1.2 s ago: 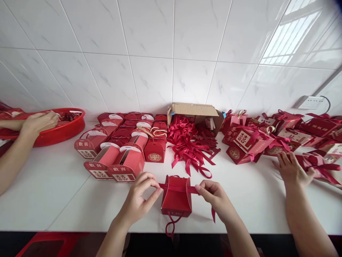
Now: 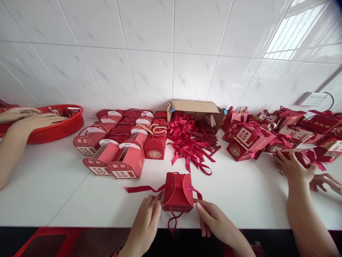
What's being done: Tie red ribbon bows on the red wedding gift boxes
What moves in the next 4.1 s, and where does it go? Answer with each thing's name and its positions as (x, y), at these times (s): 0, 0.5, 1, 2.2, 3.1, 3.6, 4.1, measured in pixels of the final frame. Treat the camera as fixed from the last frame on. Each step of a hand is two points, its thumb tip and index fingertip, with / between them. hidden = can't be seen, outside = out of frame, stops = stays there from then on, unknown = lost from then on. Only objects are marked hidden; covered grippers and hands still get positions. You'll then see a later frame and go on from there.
red gift box with cord handle: (178, 193) (178, 193) (180, 194) (181, 207) stops
red satin ribbon: (183, 187) (181, 185) (181, 188) (198, 184) (199, 182) (190, 174) (180, 170)
left hand: (163, 203)/(168, 199) (141, 181)/(144, 175) (138, 190)/(142, 184) (176, 151)/(180, 144) (182, 152)/(189, 157) (196, 171)/(184, 128) (175, 161)/(179, 145)
right hand: (197, 204)/(188, 207) (214, 184)/(208, 181) (214, 187)/(212, 186) (212, 151)/(206, 155) (210, 149)/(204, 153) (194, 176)/(185, 174) (196, 170)/(180, 171)

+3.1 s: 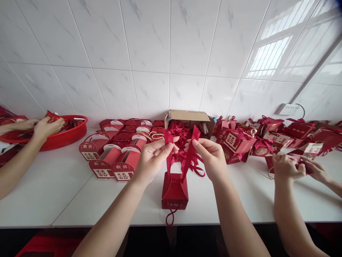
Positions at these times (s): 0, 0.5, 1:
red satin ribbon: (186, 166) (180, 161) (174, 162)
left hand: (174, 144)/(179, 149) (184, 159)/(176, 130) (170, 155)/(174, 144)
right hand: (194, 142)/(190, 146) (183, 161)/(176, 160) (186, 161)/(173, 161)

